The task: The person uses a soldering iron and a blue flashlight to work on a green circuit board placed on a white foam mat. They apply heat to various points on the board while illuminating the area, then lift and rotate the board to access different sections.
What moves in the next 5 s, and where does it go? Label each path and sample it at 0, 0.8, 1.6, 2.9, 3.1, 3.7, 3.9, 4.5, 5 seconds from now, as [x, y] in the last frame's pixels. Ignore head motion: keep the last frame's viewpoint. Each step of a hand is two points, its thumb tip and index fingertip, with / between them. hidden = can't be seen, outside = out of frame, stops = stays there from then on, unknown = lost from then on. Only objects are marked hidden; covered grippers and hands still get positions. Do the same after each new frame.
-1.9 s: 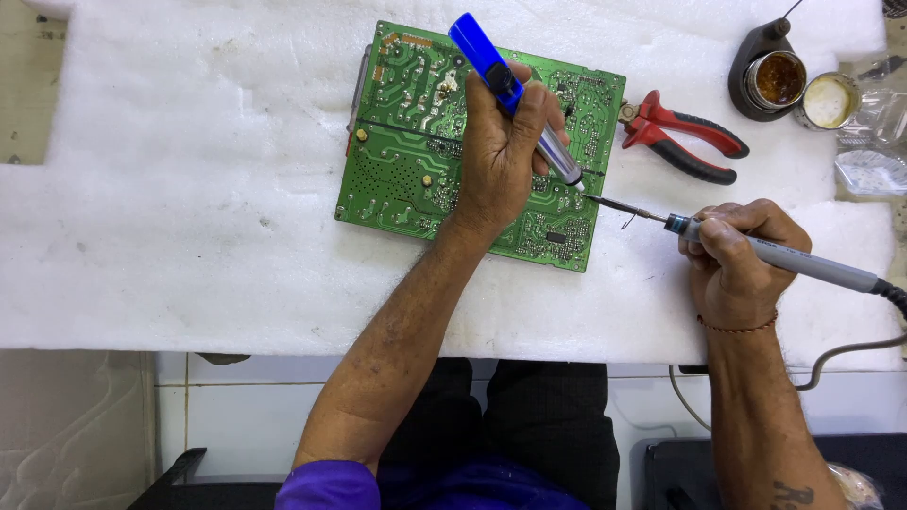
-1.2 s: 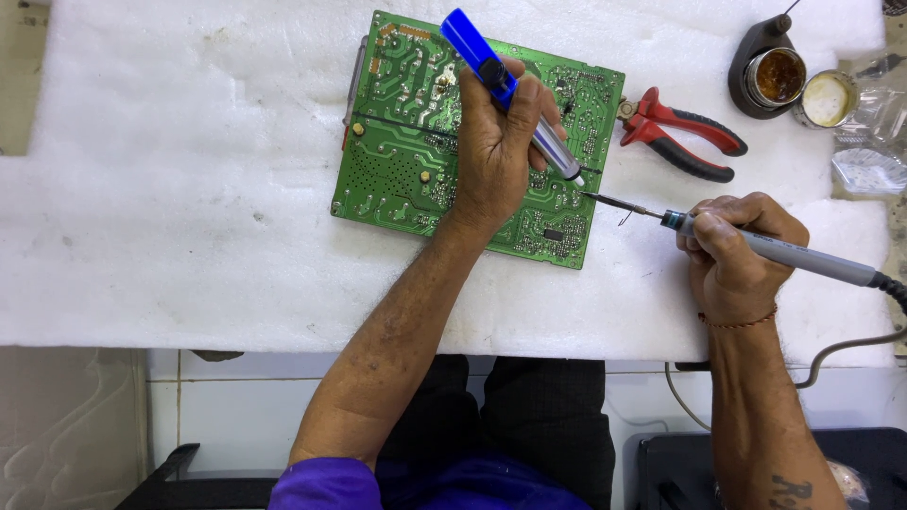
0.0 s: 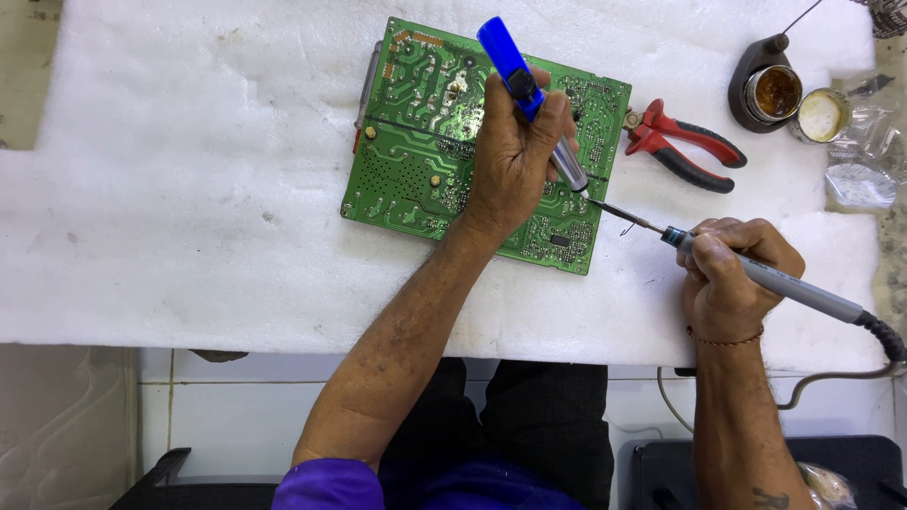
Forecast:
blue and silver desoldering pump: [537, 109] [540, 111] [545, 112] [543, 112] [549, 115] [568, 115] [480, 97] [493, 99] [497, 99]
left hand: [555, 103]/[548, 88] [556, 103]/[550, 87] [566, 108]/[556, 88] [563, 107]/[553, 87] [571, 113]/[561, 88] [581, 111]/[573, 94] [477, 76]/[479, 62] [494, 77]/[492, 65] [497, 81]/[495, 65]
right hand: [704, 243]/[711, 256] [706, 245]/[715, 258] [704, 241]/[711, 259] [708, 241]/[717, 263] [708, 239]/[714, 259] [722, 240]/[726, 262] [715, 240]/[719, 259] [703, 247]/[710, 254] [703, 242]/[710, 257]

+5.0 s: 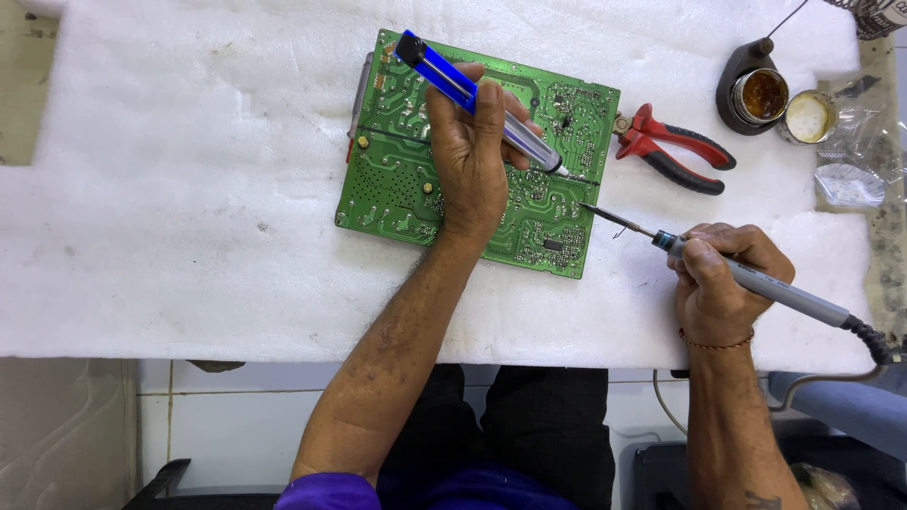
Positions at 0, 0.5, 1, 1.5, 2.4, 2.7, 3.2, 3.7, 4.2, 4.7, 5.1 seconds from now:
blue and silver desoldering pump: [485, 108] [488, 107] [517, 113] [525, 108] [551, 114] [473, 120] [503, 125] [511, 126] [508, 127] stops
grey soldering iron: [724, 266] [768, 255] [753, 256] [759, 254] [765, 254] [730, 264] [718, 266] stops
left hand: [484, 90]/[483, 75] [486, 92]/[488, 76] [537, 115]/[523, 86] [535, 101]/[530, 80] [559, 104]/[553, 87] [487, 112]/[477, 94] [519, 120]/[508, 101] [529, 122]/[516, 102] [528, 127]/[513, 104] [515, 125]/[505, 107] [520, 130]/[511, 109]
right hand: [693, 244]/[701, 259] [773, 237]/[769, 259] [750, 236]/[743, 246] [755, 235]/[748, 252] [763, 234]/[756, 249] [705, 244]/[709, 253] [680, 251]/[693, 248] [694, 248]/[704, 259] stops

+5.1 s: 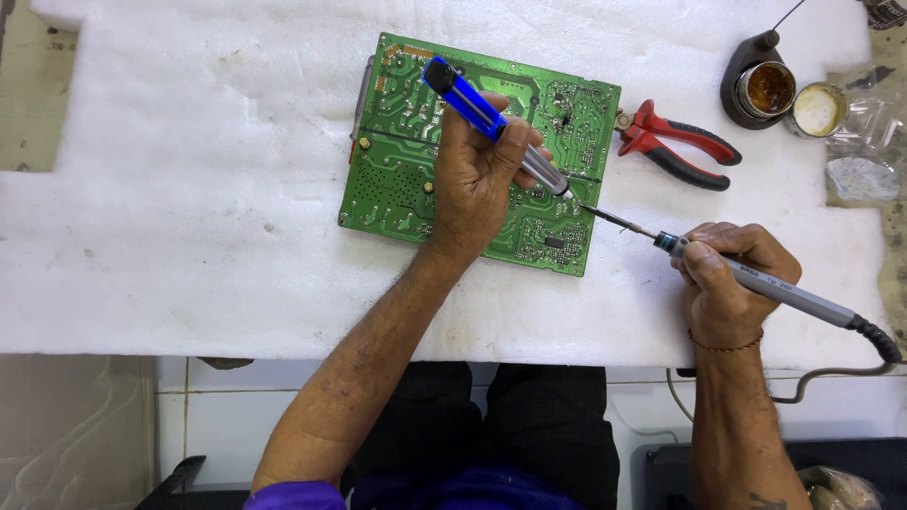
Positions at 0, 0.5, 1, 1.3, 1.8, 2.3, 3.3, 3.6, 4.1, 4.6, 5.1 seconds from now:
grey soldering iron: [726, 265] [722, 272] [723, 259] [727, 274] [719, 281] [711, 284] [717, 286] [714, 283] [711, 286] stops
right hand: [692, 247]/[705, 257] [669, 243]/[682, 254] [667, 229]/[685, 240] [690, 245]/[699, 247] [684, 254]/[700, 259] [685, 261]/[692, 270] [690, 263]/[697, 274] [687, 260]/[697, 271] [682, 263]/[691, 273] [692, 263]/[698, 274] [681, 265]/[697, 282]

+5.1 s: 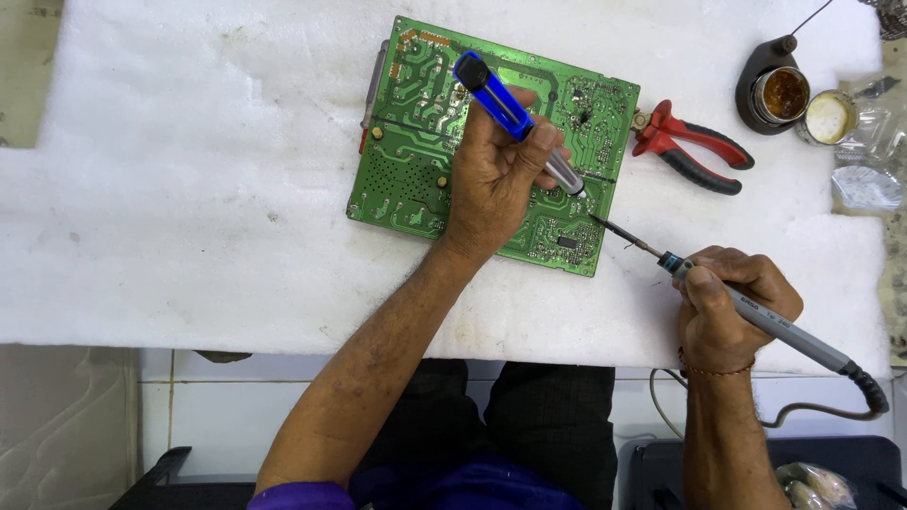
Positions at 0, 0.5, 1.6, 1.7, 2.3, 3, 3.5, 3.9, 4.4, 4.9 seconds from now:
grey soldering iron: [724, 295] [720, 288] [706, 291] [707, 291] [706, 290] [706, 289] [682, 296] [704, 289] [663, 327] [645, 333]
left hand: [545, 133]/[534, 103] [525, 122]/[515, 96] [527, 124]/[517, 96] [527, 123]/[517, 96] [528, 123]/[517, 96] [529, 123]/[519, 98] [531, 123]/[521, 98] [527, 123]/[516, 96] stops
right hand: [695, 269]/[710, 286] [693, 260]/[703, 273] [672, 264]/[688, 272] [675, 262]/[690, 270] [676, 263]/[690, 271] [678, 264]/[691, 270] [651, 269]/[669, 276] [675, 265]/[688, 271] [636, 293]/[649, 297] [616, 298]/[628, 302]

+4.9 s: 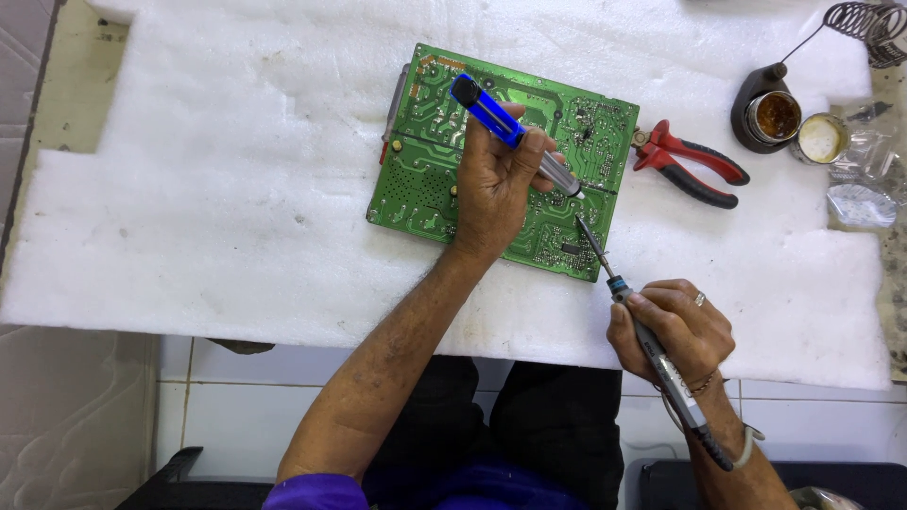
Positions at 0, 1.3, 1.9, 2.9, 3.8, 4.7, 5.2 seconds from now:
grey soldering iron: [642, 333] [718, 272] [726, 242] [702, 290] [685, 309] [654, 325] [697, 303]
right hand: [615, 299]/[626, 303] [691, 250]/[699, 271] [697, 223]/[708, 246] [675, 269]/[686, 281] [661, 278]/[674, 289] [629, 295]/[644, 303] [670, 276]/[684, 287]

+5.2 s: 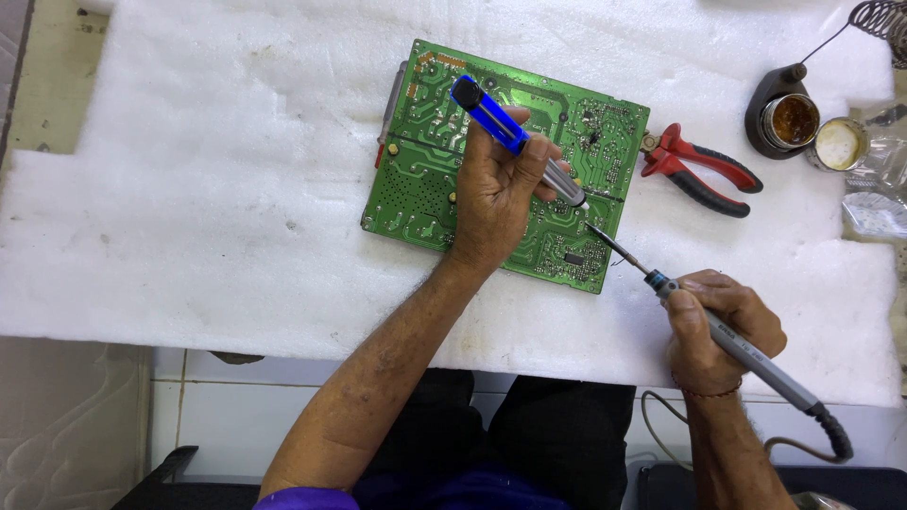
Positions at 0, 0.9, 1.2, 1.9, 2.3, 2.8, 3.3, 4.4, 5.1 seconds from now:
grey soldering iron: [706, 320] [736, 278] [735, 254] [730, 232] [729, 230] [731, 216] [734, 237] [735, 263] [637, 352]
right hand: [678, 291]/[692, 302] [702, 252]/[713, 276] [704, 233]/[725, 261] [699, 216]/[722, 245] [699, 214]/[722, 243] [696, 211]/[718, 215] [705, 224]/[719, 234] [705, 242]/[716, 260] [611, 320]/[624, 317]

